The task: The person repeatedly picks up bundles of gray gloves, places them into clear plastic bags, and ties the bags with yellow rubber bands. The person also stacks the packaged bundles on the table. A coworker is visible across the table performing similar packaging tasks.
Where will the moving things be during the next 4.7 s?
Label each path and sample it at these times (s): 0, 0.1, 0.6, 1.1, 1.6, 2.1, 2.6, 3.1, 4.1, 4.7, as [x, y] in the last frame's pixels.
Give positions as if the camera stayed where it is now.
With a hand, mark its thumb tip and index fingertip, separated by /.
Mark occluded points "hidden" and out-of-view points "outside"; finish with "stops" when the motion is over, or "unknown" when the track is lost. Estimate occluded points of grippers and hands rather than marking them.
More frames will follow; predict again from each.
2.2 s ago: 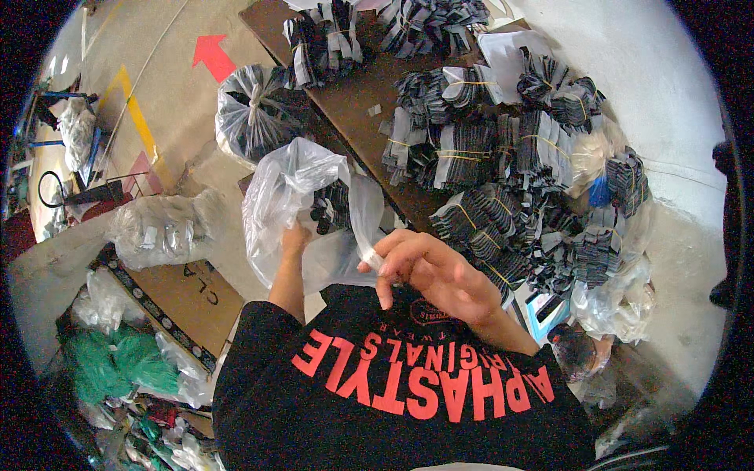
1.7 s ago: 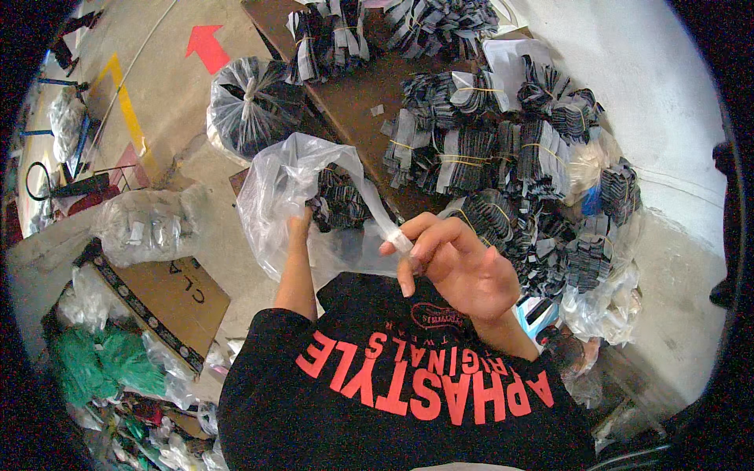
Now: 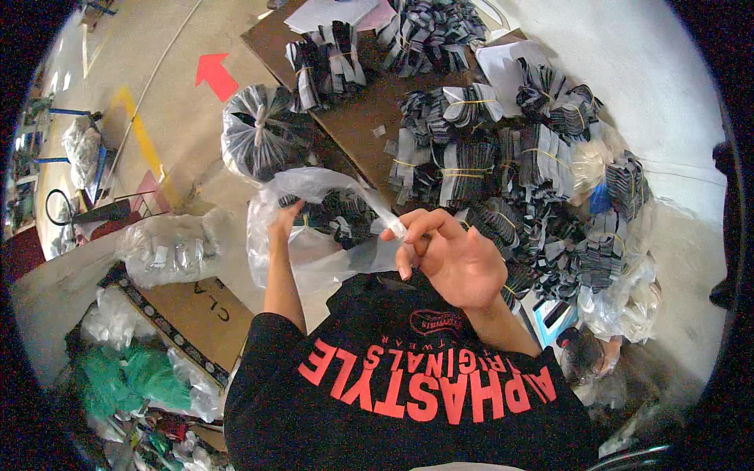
clear plastic bag: [316, 226] [314, 234] [324, 223] [325, 267] [339, 250] [342, 244] [363, 244] [395, 238] [378, 224] [351, 223]
banded bundle of rounded gray fabric pieces: hidden hidden [308, 222] [370, 204] [450, 188] [473, 209] [408, 153] [532, 62] [517, 100] [517, 100]
left hand: [299, 202]/[281, 200] [283, 212]/[282, 211] [304, 215]/[317, 196] [328, 203]/[343, 132] [410, 227]/[408, 137] [442, 249]/[459, 172] [305, 140]/[376, 111] [541, 52]/[528, 35] [335, 204]/[337, 215] [296, 219]/[296, 196]
right hand: [480, 226]/[409, 237] [480, 223]/[411, 232] [460, 229]/[427, 208] [466, 271]/[442, 200] [492, 206]/[461, 190] [507, 211]/[468, 179] [426, 224]/[401, 197] [436, 269]/[407, 242] [492, 234]/[455, 173] [492, 259]/[431, 202]

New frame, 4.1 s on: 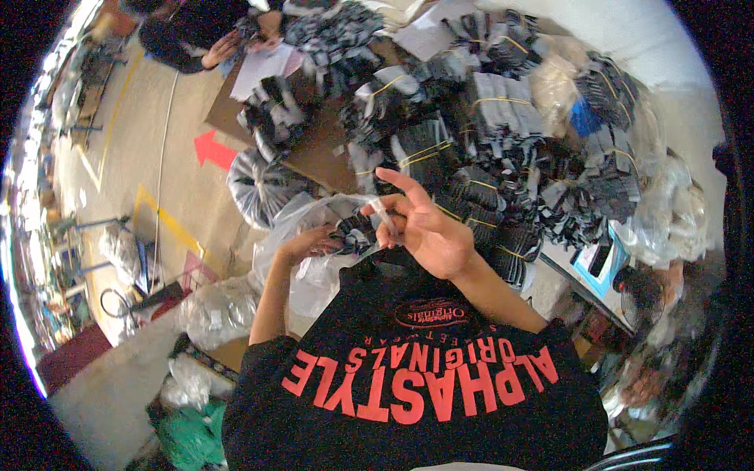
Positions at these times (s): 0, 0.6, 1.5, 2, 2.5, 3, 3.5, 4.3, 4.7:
clear plastic bag: [312, 245] [288, 251] [297, 260] [287, 271] [282, 274] [285, 284] [285, 283] [331, 255] [346, 248]
banded bundle of black and gray strips: hidden hidden [301, 244] [304, 221] [321, 221] [334, 206] [337, 205] [301, 162] [326, 140]
left hand: [333, 233]/[342, 241] [318, 255]/[311, 236] [270, 254]/[305, 236] [311, 216]/[330, 179] [329, 220]/[361, 193] [336, 204]/[370, 174] [328, 201]/[370, 173] [291, 168]/[292, 146] [330, 172]/[311, 141]
right hand: [420, 217]/[380, 173] [413, 244]/[360, 209] [416, 209]/[369, 192] [419, 221]/[382, 208] [394, 253]/[364, 217] [384, 274]/[361, 224] [383, 273]/[356, 248] [389, 259]/[372, 243] [374, 256]/[362, 239]

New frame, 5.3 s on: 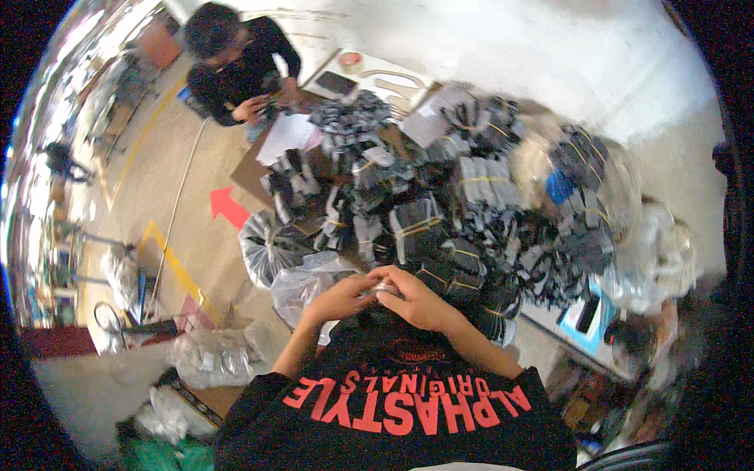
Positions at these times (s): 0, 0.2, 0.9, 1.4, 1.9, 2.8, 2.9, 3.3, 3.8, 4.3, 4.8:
clear plastic bag: [309, 288] [318, 308] [311, 316] [314, 316] [309, 319] [310, 305] [316, 297] [345, 311] [304, 338] [281, 331] [287, 319]
large banded stack of gray fabric pieces: hidden hidden hidden hidden hidden hidden hidden [264, 313] [264, 313] [264, 313] [294, 307]
left hand: [375, 298]/[383, 283] [374, 282]/[375, 296] [363, 284]/[364, 306] [365, 285]/[363, 309] [357, 291]/[360, 310] [317, 298]/[314, 285] [334, 294]/[330, 283] [328, 342]/[310, 318] [260, 372]/[225, 361] [294, 315]/[287, 292] [327, 316]/[301, 320]
right hand: [379, 297]/[372, 279] [390, 278]/[365, 250] [653, 435]/[645, 392] unknown

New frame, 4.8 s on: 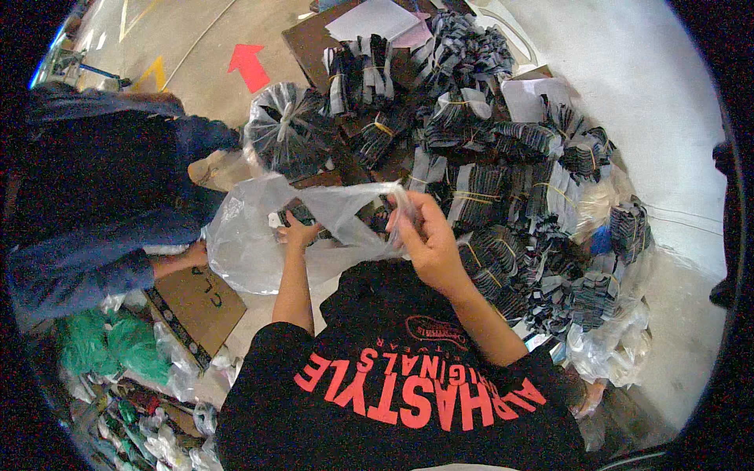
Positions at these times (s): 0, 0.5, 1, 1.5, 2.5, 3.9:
clear plastic bag: [295, 232] [304, 224] [309, 228] [288, 247] [293, 264] [311, 279]
large banded stack of gray fabric pieces: [302, 215] hidden hidden hidden [308, 361] outside
left hand: [315, 224]/[284, 217] [321, 218]/[290, 214] [327, 225]/[297, 218] [316, 240]/[291, 225] [280, 251]/[246, 219] [285, 202]/[310, 169]
right hand: [400, 220]/[393, 199] [404, 228]/[398, 211] [402, 227]/[398, 212] [391, 237]/[376, 226] [357, 216]/[359, 211] [388, 200]/[375, 176]

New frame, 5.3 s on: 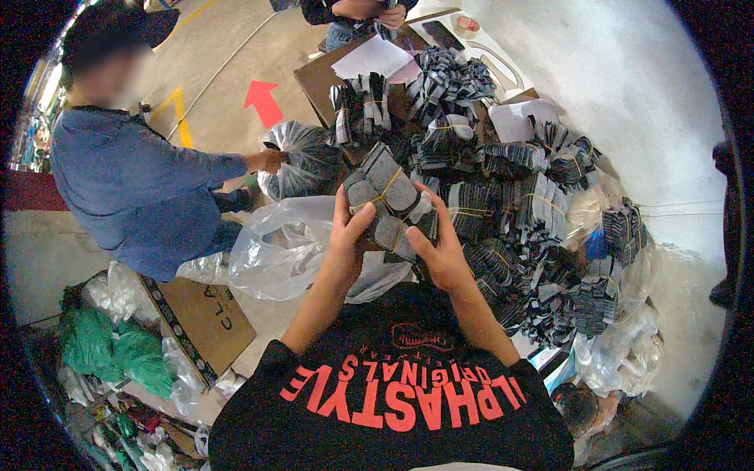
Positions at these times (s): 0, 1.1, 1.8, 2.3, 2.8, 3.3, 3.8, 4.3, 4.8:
clear plastic bag: [295, 250] [296, 253] [329, 247] [312, 235] stops
large banded stack of gray fabric pieces: [391, 203] [460, 203] [454, 222] [446, 222] [457, 235] [460, 231] [460, 232] [463, 233] [469, 230]
left hand: [367, 204]/[358, 177] [373, 246]/[357, 212] [337, 245]/[343, 238] [386, 215]/[389, 182] [406, 223]/[415, 196] [370, 198]/[421, 196] [429, 231]/[414, 188] [437, 219]/[426, 197] [432, 198]/[450, 211]
right hand: [408, 232]/[417, 187] [514, 224]/[477, 199] [510, 242]/[468, 217] [463, 275]/[426, 260] [443, 326]/[424, 291] [524, 261]/[508, 229] [459, 298]/[526, 204] [493, 274]/[511, 213] [500, 256]/[515, 200]

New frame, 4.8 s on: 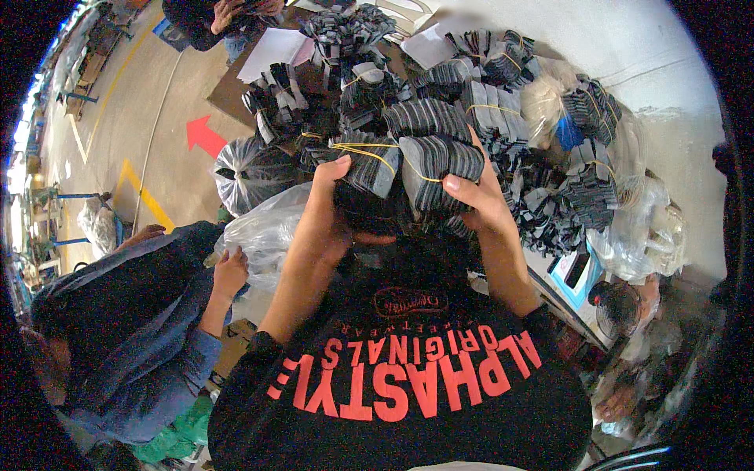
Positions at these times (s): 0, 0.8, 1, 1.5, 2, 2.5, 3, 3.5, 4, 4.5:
large banded stack of gray fabric pieces: [403, 168] [413, 171] [415, 171] [402, 162] [391, 164] [386, 174] [354, 201] [386, 230] [377, 240] [376, 234]
left hand: [343, 155]/[380, 159] [344, 159]/[383, 165] [345, 159]/[385, 165] [347, 160]/[383, 159] [353, 202]/[347, 133] [374, 172]/[371, 131] [376, 164]/[384, 142] [343, 174]/[397, 156] [324, 196]/[363, 168] [320, 200]/[360, 177]
right hand: [444, 181]/[446, 117] [451, 166]/[426, 133] [453, 167]/[428, 136] [405, 199]/[443, 128] [398, 213]/[469, 143] [387, 226]/[448, 148] [448, 270]/[481, 174] [572, 175]/[615, 188] [582, 165]/[614, 177] [579, 166]/[614, 173]

